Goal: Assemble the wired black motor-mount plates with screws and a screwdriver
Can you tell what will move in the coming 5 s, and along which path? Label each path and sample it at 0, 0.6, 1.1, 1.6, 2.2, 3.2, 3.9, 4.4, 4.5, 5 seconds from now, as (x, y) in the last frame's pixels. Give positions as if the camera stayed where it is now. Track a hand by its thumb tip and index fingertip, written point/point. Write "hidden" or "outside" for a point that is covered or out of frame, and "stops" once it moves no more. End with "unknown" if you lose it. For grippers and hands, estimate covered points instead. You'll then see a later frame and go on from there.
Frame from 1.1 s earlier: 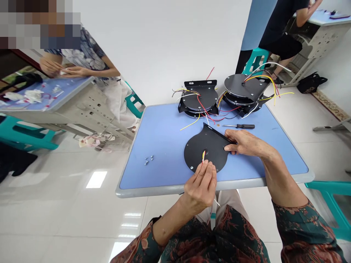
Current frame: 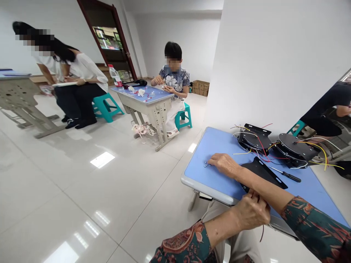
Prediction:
black motor-mount plate with wires: (260, 175) (254, 180) (257, 181) stops
black-handled screwdriver: (288, 175) (288, 175) (288, 175) (288, 175) (288, 175) (288, 175) (288, 175) (288, 175) (286, 175) (342, 202)
small silver screw: hidden (258, 176) (272, 201) (269, 200) stops
left hand: (262, 207)/(260, 206) (262, 205)/(263, 197) (261, 204)/(264, 198) (262, 204)/(264, 198) (261, 204)/(265, 198) (263, 204)/(266, 199) stops
right hand: (213, 163)/(209, 166) (256, 175)/(257, 177) (272, 197)/(268, 200) (268, 197)/(268, 202) (267, 198)/(266, 203) (272, 201)/(264, 200) (271, 201)/(262, 202) (298, 186)/(296, 181) (293, 182)/(292, 175) (348, 202)/(343, 201)

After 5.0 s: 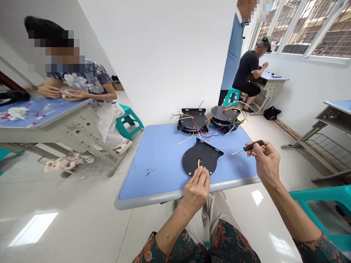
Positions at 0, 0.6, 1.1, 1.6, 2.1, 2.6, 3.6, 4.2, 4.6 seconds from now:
black-handled screwdriver: (248, 148) (223, 163) (222, 164) (221, 164) (221, 164) (220, 165) (215, 160) stops
left hand: (205, 178)/(211, 170) (205, 179)/(211, 171) (205, 178)/(210, 172) (206, 178)/(209, 171) (206, 178)/(211, 171) (205, 178)/(209, 172) (207, 169)/(210, 169) stops
right hand: (253, 144)/(253, 145) (225, 161)/(226, 160) (223, 161)/(224, 160) (223, 162)/(223, 162) (223, 162)/(223, 162) (223, 163)/(221, 162) (213, 162)/(215, 162) (215, 156)/(206, 153) (206, 158)/(213, 162)

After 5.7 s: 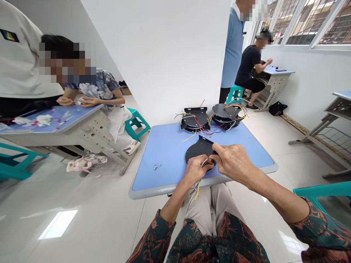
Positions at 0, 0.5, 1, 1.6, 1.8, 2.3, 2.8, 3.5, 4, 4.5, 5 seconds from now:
black-handled screwdriver: (213, 155) (213, 156) (213, 154) (217, 154) (217, 153) (240, 136) (238, 140) (225, 147) (224, 152) (225, 154) (232, 141)
small silver screw: hidden hidden hidden hidden hidden hidden hidden (202, 148) (202, 152) (204, 154) (216, 143)
left hand: (210, 165)/(211, 167) (210, 164)/(211, 166) (212, 165)/(211, 167) (213, 164)/(215, 166) (215, 164)/(215, 163) (166, 186)/(177, 172) (159, 164)/(161, 165) (201, 148)/(202, 149) (202, 151)/(203, 154) (204, 152)/(207, 154) (213, 143)/(215, 145)
right hand: (214, 155)/(215, 156) (219, 157)/(216, 159) (216, 157)/(216, 158) (215, 152)/(216, 154) (217, 152)/(218, 152) (244, 129)/(245, 134) (242, 132)/(242, 137) (232, 148)/(230, 145) (230, 153)/(229, 150) (231, 156)/(230, 152) (240, 142)/(234, 141)

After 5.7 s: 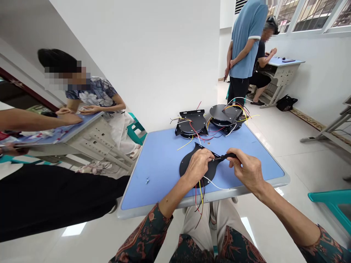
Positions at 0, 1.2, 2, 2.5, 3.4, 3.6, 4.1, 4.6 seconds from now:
black-handled screwdriver: (224, 157) (215, 149) (215, 151) (212, 148) stops
right hand: (229, 156)/(226, 155) (215, 148)/(216, 149) (215, 151)/(216, 152) (212, 148)/(213, 147) (211, 142)/(215, 146) (212, 142)/(210, 141) (211, 142)/(211, 141) (213, 145)/(211, 144)

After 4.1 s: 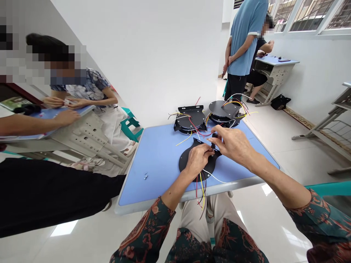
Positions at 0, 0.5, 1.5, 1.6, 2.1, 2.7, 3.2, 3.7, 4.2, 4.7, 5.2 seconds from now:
black-handled screwdriver: (214, 141) (214, 141) (213, 145) (214, 145) (214, 141) (212, 146) (214, 146) (214, 148) (221, 139) (212, 127) (208, 132)
small silver screw: hidden hidden hidden hidden hidden hidden hidden (144, 175) (183, 146) (201, 141) (199, 144)
left hand: (210, 151)/(213, 154) (211, 152)/(213, 154) (213, 152)/(214, 154) (214, 152)/(215, 154) (215, 154)/(214, 150) (213, 154)/(215, 152) (137, 172)/(142, 168) (141, 170)/(145, 172) (181, 148)/(185, 147) (199, 145)/(202, 144) (198, 145)/(202, 138)
right hand: (211, 137)/(212, 136) (213, 140)/(211, 139) (212, 141)/(211, 143) (212, 141)/(214, 143) (208, 135)/(222, 143) (205, 142)/(220, 144) (209, 140)/(217, 141) (210, 139)/(217, 144) (222, 131)/(225, 135) (217, 117)/(217, 122) (212, 126)/(212, 128)

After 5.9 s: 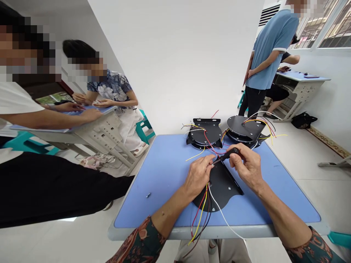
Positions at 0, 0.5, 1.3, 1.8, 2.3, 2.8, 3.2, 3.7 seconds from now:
left hand: (210, 164)/(216, 158) (212, 164)/(219, 158) (211, 165)/(220, 163) (216, 163)/(219, 165) stops
right hand: (231, 153)/(227, 154) (229, 153)/(225, 154) (225, 154)/(222, 154) (217, 154)/(223, 158) (218, 151)/(223, 155) (219, 152)/(220, 153) (220, 153)/(215, 151) (223, 153)/(215, 150)

